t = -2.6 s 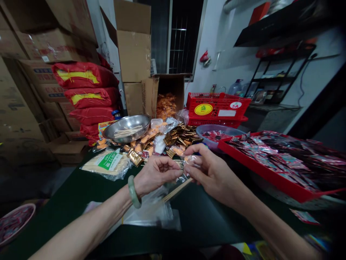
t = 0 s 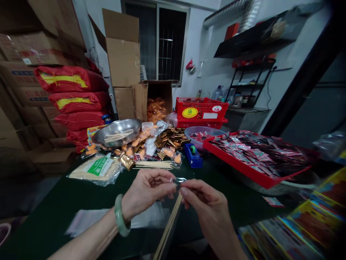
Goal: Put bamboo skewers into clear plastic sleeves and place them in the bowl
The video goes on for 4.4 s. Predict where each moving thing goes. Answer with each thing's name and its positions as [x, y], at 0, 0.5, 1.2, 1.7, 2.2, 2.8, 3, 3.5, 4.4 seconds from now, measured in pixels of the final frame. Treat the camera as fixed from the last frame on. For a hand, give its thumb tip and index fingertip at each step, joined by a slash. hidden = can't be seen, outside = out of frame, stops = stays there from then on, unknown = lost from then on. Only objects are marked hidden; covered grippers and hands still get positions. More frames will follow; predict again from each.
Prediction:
clear sleeve with bamboo skewers: [169, 224] [164, 228] [167, 225] [162, 220] [158, 220] [118, 137] [123, 137] stops
left hand: [177, 183]/[176, 181] [171, 183]/[172, 188] [173, 192]/[168, 174] [167, 188]/[167, 200] [165, 190]/[161, 197] [122, 122]/[122, 121] [129, 135]/[131, 130] [131, 134]/[133, 134] [142, 143]/[137, 134]
right hand: [180, 190]/[180, 188] [186, 194]/[182, 195] [185, 195]/[192, 189] [179, 193]/[186, 191] [168, 194]/[165, 192] [169, 175]/[164, 173] [161, 170]/[157, 165] [158, 166]/[156, 164] [150, 143]/[148, 149]

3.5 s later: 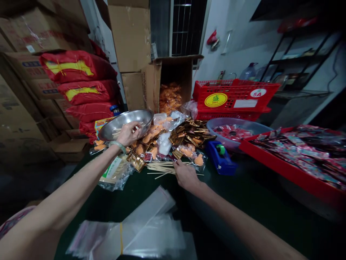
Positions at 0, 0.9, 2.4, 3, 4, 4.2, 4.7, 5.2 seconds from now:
clear sleeve with bamboo skewers: [127, 133] [135, 141] [97, 149] [125, 131] stops
pair of bamboo skewers: hidden hidden hidden hidden [173, 173] [170, 171] [184, 172] [226, 193]
left hand: [140, 129]/[142, 129] [156, 151]/[147, 136] [137, 142]/[139, 142] [147, 133]/[148, 129] [179, 174]/[174, 185] [177, 170]/[171, 182] [193, 174]/[191, 180] [217, 200]/[215, 206]
right hand: [174, 171]/[171, 167] [169, 153]/[165, 161] [190, 170]/[185, 163] [181, 171]/[177, 174] [182, 174]/[184, 173] [188, 172]/[188, 173] [195, 191]/[196, 199] [223, 205]/[216, 187]

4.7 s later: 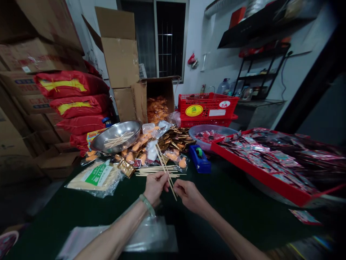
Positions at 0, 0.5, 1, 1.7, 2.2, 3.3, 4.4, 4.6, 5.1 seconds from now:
bundle of clear plastic sleeves: [122, 237] [122, 237] [122, 237] [125, 235] [128, 233] [126, 235] [121, 238] [110, 252] [110, 252]
pair of bamboo skewers: [166, 172] [196, 185] [202, 194] [175, 192] [174, 190] [166, 180] [168, 170] [166, 221] [135, 247]
clear plastic sleeve: hidden hidden hidden hidden [137, 218] [136, 218] [165, 175] [162, 222] [142, 243]
left hand: [171, 172]/[172, 178] [191, 192]/[191, 197] [188, 214]/[188, 217] unknown
right hand: [176, 188]/[177, 195] [192, 193]/[189, 181] [204, 182]/[207, 187] [189, 182]/[190, 185] [187, 179]/[188, 182] [183, 166]/[184, 171] [176, 162]/[179, 166] [164, 180]/[166, 179] [158, 177]/[156, 166]

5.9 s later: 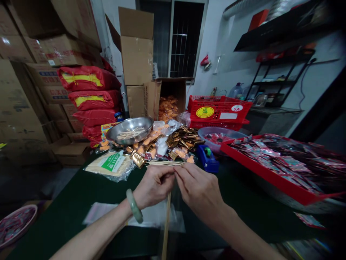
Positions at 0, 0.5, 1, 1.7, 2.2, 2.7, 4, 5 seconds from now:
pair of bamboo skewers: [167, 220] [166, 217] [168, 215] [170, 227] [175, 226] [150, 225] [151, 208] [134, 216]
clear plastic sleeve: [171, 220] [173, 214] [175, 214] [175, 227] [178, 226] [155, 229] [150, 219] [137, 218]
left hand: [176, 177]/[178, 185] [174, 175]/[180, 171] [182, 171]/[177, 173] [176, 183]/[178, 193] [183, 206]/[178, 191] [173, 194]/[169, 196] [161, 181]/[165, 198] [153, 186]/[148, 195]
right hand: [180, 173]/[176, 175] [230, 182]/[232, 190] unknown

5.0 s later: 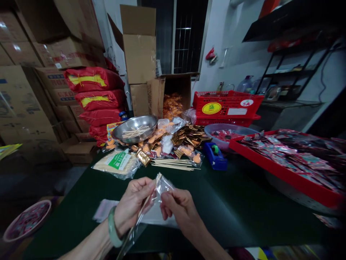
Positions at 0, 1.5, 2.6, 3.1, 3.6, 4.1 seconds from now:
bundle of clear plastic sleeves: [138, 213] [138, 213] [147, 212] [146, 210] [147, 209] [143, 212]
pair of bamboo skewers: hidden [181, 165] [191, 176] [186, 174] [168, 178] [185, 164]
clear plastic sleeve: hidden hidden [155, 199] [154, 196] [156, 194] [181, 168]
left hand: [160, 183]/[155, 192] [185, 165]/[186, 169] [162, 191]/[166, 191] [159, 187]/[160, 193] [159, 184]/[160, 190] [156, 208]/[155, 183]
right hand: [162, 192]/[164, 212] [183, 171]/[183, 174] [197, 169]/[196, 173] [194, 164]/[194, 169] [171, 171]/[172, 176] [196, 153]/[198, 159]

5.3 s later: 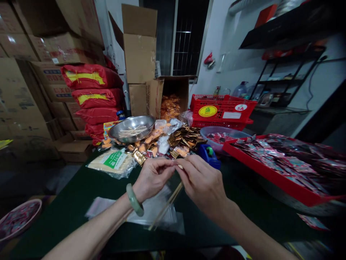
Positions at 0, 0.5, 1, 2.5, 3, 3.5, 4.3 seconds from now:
pair of bamboo skewers: [167, 205] [167, 215] [174, 197] [163, 211] [146, 204] [159, 201] [125, 119]
clear plastic sleeve: [167, 202] [168, 210] [172, 196] [162, 208] [145, 204] [156, 199] [125, 120]
left hand: [177, 168]/[181, 170] [178, 176]/[181, 181] [178, 160]/[176, 166] [169, 178]/[176, 185] [156, 165]/[150, 157] [169, 170]/[164, 154] [135, 111]/[135, 110]
right hand: [181, 166]/[177, 168] [224, 170]/[222, 175] [225, 229]/[218, 220] [188, 186]/[182, 189] unknown

